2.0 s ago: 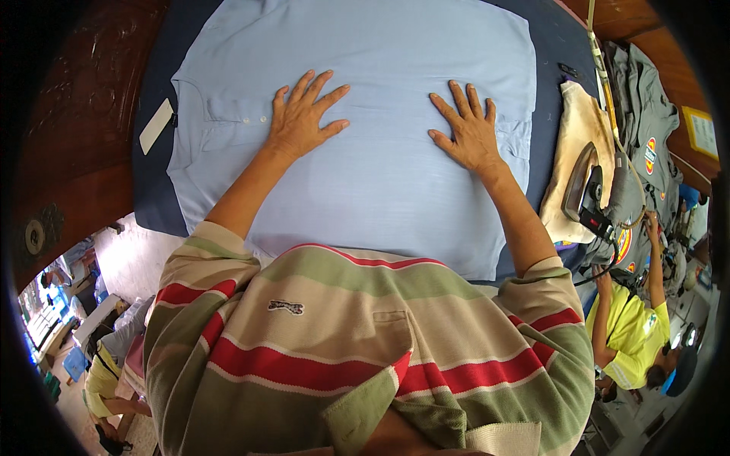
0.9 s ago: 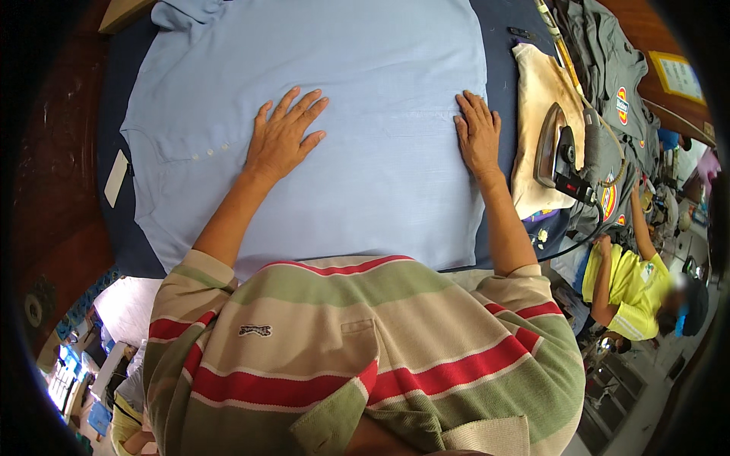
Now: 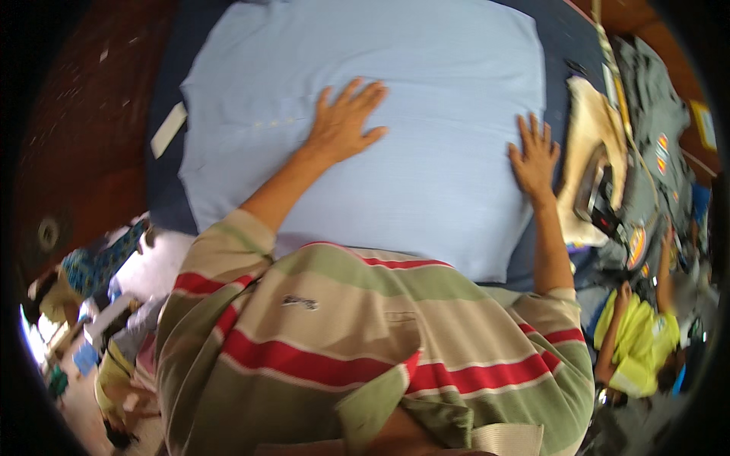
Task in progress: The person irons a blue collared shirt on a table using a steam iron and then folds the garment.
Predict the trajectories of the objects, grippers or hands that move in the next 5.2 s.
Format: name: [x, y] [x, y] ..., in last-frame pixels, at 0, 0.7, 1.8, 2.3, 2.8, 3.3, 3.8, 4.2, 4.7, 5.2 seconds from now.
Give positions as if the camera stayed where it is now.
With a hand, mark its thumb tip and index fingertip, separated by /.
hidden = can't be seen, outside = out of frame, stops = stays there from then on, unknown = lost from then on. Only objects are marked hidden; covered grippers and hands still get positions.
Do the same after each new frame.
steam iron with grey handle: [603, 192] [603, 192] [603, 192] [603, 192] [603, 192] [603, 192] [603, 192] [603, 192] [603, 192] [595, 175]
left hand: [381, 129]/[381, 90] [239, 118]/[227, 96] [359, 101]/[357, 88] [354, 96]/[359, 95] [389, 122]/[394, 109] [379, 124]/[385, 94] [381, 124]/[385, 94] [383, 127]/[388, 95] stops

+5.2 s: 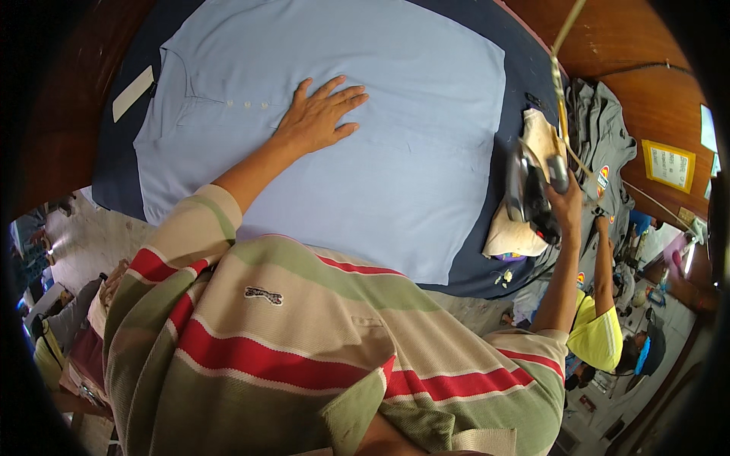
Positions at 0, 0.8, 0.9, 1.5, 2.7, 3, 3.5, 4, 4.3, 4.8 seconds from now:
steam iron with grey handle: [538, 192] [415, 134] [417, 129] [423, 118] [303, 126] [341, 129] [343, 94] [346, 115] [346, 124] [316, 118]
left hand: [350, 125]/[362, 96] [219, 91]/[220, 65] [219, 91]/[220, 64] unknown
right hand: [545, 180]/[555, 166] [426, 128]/[430, 109] [427, 121]/[432, 102] [429, 105]/[435, 88] [297, 122]/[298, 101] [342, 124]/[339, 99] [333, 73]/[347, 56] [331, 92]/[362, 83] [337, 103]/[362, 88] [301, 106]/[326, 85]

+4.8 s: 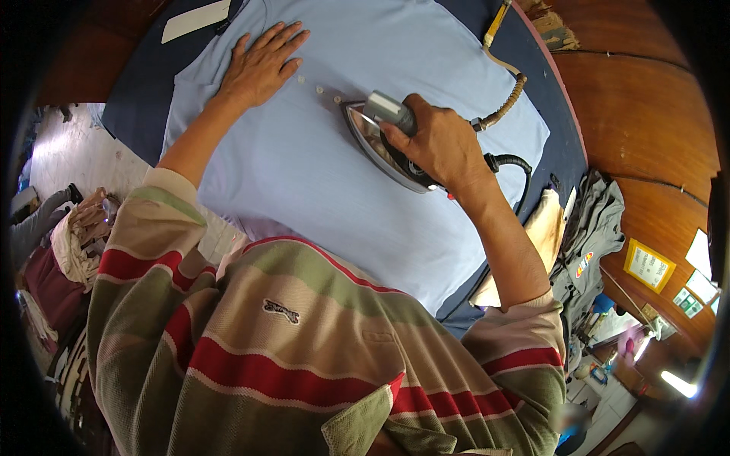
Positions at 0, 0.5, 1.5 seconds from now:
steam iron with grey handle: [395, 142] [376, 147] [440, 175]
right hand: [386, 124]/[411, 113] [347, 139]/[373, 121] [437, 168]/[454, 154]

